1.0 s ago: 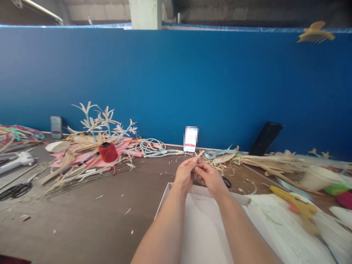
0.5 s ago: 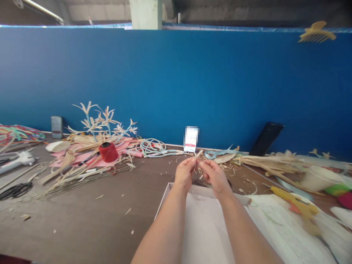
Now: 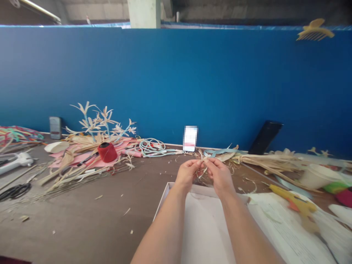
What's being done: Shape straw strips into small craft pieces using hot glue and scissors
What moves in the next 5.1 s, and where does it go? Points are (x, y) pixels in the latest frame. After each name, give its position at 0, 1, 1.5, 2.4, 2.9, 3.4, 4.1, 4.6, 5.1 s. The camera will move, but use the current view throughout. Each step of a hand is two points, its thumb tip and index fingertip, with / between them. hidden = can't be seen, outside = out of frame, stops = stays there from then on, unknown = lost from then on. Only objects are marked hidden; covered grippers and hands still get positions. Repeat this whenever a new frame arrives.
small straw craft piece: (202, 160) (201, 160) (194, 155) (193, 155) (194, 154) (199, 157) stops
left hand: (202, 161)/(202, 162) (202, 162)/(203, 165) (194, 157)/(194, 158) (193, 157)/(193, 158) (193, 157)/(193, 158) (198, 159)/(199, 160) stops
right hand: (205, 159)/(204, 161) (204, 160)/(204, 162) (215, 159)/(214, 158) (204, 195)/(198, 196) (201, 167)/(202, 170) (205, 160)/(204, 163) (206, 160)/(207, 162) stops

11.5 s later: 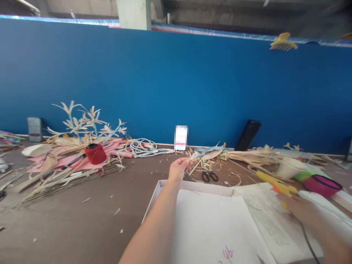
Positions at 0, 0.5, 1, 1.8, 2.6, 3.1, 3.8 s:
small straw craft piece: (192, 158) (181, 152) stops
yellow hot glue gun: hidden (218, 150) (208, 153) (203, 157) stops
left hand: (191, 158)/(190, 160) (181, 154)/(180, 154) stops

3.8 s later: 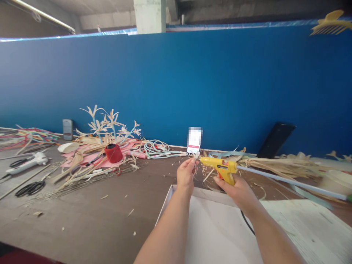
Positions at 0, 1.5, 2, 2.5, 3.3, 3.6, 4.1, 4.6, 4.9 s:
small straw craft piece: (196, 155) (196, 156) (196, 158) (197, 157) (203, 158) (204, 160) stops
yellow hot glue gun: (223, 166) hidden hidden (320, 226) stops
left hand: (195, 159)/(195, 158) (196, 158)/(195, 158) (197, 159)/(195, 158) (197, 159)/(196, 159) (201, 162)/(202, 162) (202, 163)/(203, 162) stops

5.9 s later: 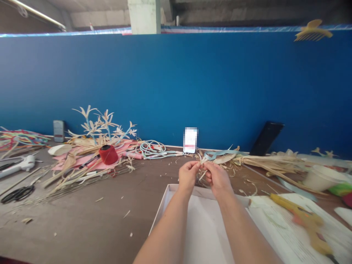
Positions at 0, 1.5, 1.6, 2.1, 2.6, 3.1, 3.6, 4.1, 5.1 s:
small straw craft piece: (202, 161) (201, 162) (201, 162) (201, 162) (202, 162) (201, 159) (197, 157) stops
left hand: (200, 163)/(201, 164) (199, 162)/(200, 162) (199, 162)/(200, 162) (199, 163)/(200, 162) (200, 165)/(202, 164) (197, 162)/(199, 162) (197, 160)/(197, 159) stops
right hand: (204, 162)/(205, 165) (202, 162)/(205, 166) (202, 162)/(205, 166) (203, 162)/(205, 165) (203, 162)/(206, 167) (205, 159)/(206, 164) (203, 162)/(201, 163) (195, 164)/(195, 161) (197, 165)/(195, 163)

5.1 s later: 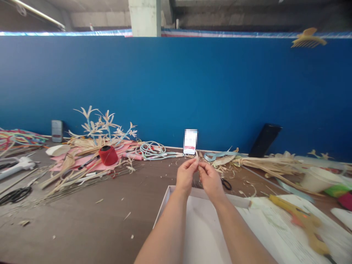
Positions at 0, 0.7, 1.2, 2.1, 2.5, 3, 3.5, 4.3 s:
small straw craft piece: (197, 158) (197, 157) (204, 162) stops
left hand: (198, 161)/(198, 158) (197, 162)/(197, 159) (203, 165)/(204, 165) stops
right hand: (198, 166)/(196, 165) (198, 167)/(196, 166) (208, 161)/(206, 162) (206, 163)/(206, 165) (207, 163)/(206, 164) (207, 163)/(206, 163) (207, 163)/(206, 165) (207, 162)/(206, 167)

